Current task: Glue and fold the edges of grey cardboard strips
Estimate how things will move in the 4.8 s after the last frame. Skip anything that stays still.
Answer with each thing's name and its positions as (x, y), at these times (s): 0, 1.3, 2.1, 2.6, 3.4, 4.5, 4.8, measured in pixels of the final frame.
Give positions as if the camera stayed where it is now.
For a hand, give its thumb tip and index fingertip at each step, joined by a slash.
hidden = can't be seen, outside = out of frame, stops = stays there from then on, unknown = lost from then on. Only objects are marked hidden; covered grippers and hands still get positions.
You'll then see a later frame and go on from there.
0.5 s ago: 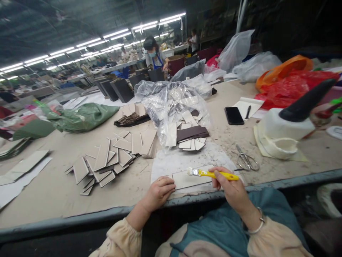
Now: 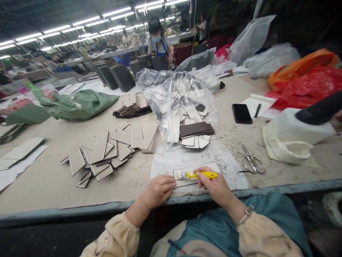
yellow-handled glue brush: (196, 176) (199, 180) (238, 175) (244, 171) (250, 170) (255, 165) (244, 162)
grey cardboard strip: (149, 136) (149, 136) (149, 136) (149, 136) (147, 134) (217, 175) (209, 170)
left hand: (173, 188)/(178, 186) (174, 188)/(178, 187) (174, 188)/(178, 188) (174, 187)/(179, 188) (150, 143)/(145, 139) (186, 180)/(191, 170) (172, 183)/(179, 181)
right hand: (198, 173)/(195, 175) (201, 180)/(197, 179) (240, 173)/(236, 176) (247, 169)/(241, 170) (253, 172)/(247, 168) (242, 171)/(251, 175) (234, 167)/(242, 171)

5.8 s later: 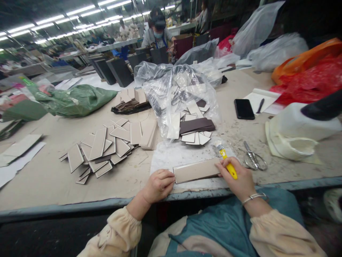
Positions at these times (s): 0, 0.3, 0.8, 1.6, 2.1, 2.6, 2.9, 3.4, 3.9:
yellow-handled glue brush: (226, 160) (226, 160) (226, 160) (225, 158) (225, 159) (224, 158) (225, 158) (203, 169) (206, 166)
right hand: (218, 165)/(223, 168) (218, 165)/(223, 167) (218, 165)/(223, 168) (217, 164)/(222, 166) (217, 163)/(222, 167) (218, 163)/(220, 165) (218, 163)/(220, 165) (207, 185)/(204, 184) (204, 188)/(205, 178)

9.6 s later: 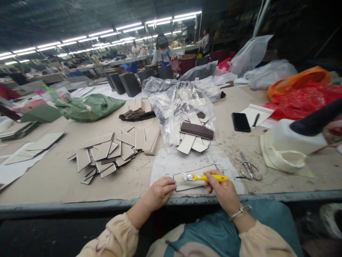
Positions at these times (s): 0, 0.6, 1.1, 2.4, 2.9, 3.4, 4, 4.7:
yellow-handled glue brush: (205, 178) (195, 178) (220, 175) (215, 179) (237, 178) (222, 180) (242, 174) (261, 175)
right hand: (209, 174)/(206, 174) (199, 176)/(197, 176) (221, 172)/(219, 174) (216, 177)/(213, 178) (237, 179)/(235, 177) (224, 181)/(220, 179) (242, 173)/(239, 172) (264, 173)/(259, 172)

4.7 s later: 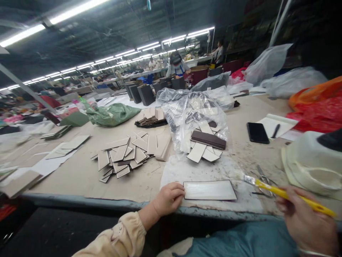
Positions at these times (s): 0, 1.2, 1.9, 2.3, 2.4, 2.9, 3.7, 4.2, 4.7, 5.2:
yellow-handled glue brush: (281, 193) (272, 190) (267, 183) (279, 187) (277, 186) (252, 183) (245, 180) stops
grey cardboard strip: (162, 146) (163, 148) (223, 184) (225, 182) (225, 181) (212, 187) (210, 187) stops
left hand: (181, 195)/(186, 194) (157, 151)/(154, 144) (195, 190)/(203, 181) (180, 183)/(188, 177) (178, 186)/(186, 183) (181, 194)/(188, 193) stops
right hand: (284, 190)/(279, 188) (271, 191)/(267, 187) (250, 188)/(248, 189) (258, 188)/(262, 190) (257, 188)/(261, 190) (237, 188)/(241, 191) (233, 187)/(235, 189) stops

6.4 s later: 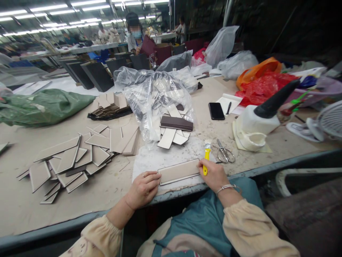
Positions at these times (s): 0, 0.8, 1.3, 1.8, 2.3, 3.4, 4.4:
yellow-handled glue brush: (206, 157) (191, 167) (197, 168) (227, 161) (216, 158) (211, 159) (211, 156)
left hand: (157, 186)/(162, 183) (157, 184)/(163, 183) (157, 185)/(163, 183) (161, 181)/(165, 178) (189, 178)/(190, 165) (189, 178)/(191, 165) (189, 181)/(199, 169)
right hand: (202, 167)/(199, 168) (191, 182)/(187, 180) (188, 189)/(191, 179) (215, 167)/(214, 167) (210, 168)/(208, 168) (208, 169)/(205, 170) (204, 165)/(204, 165)

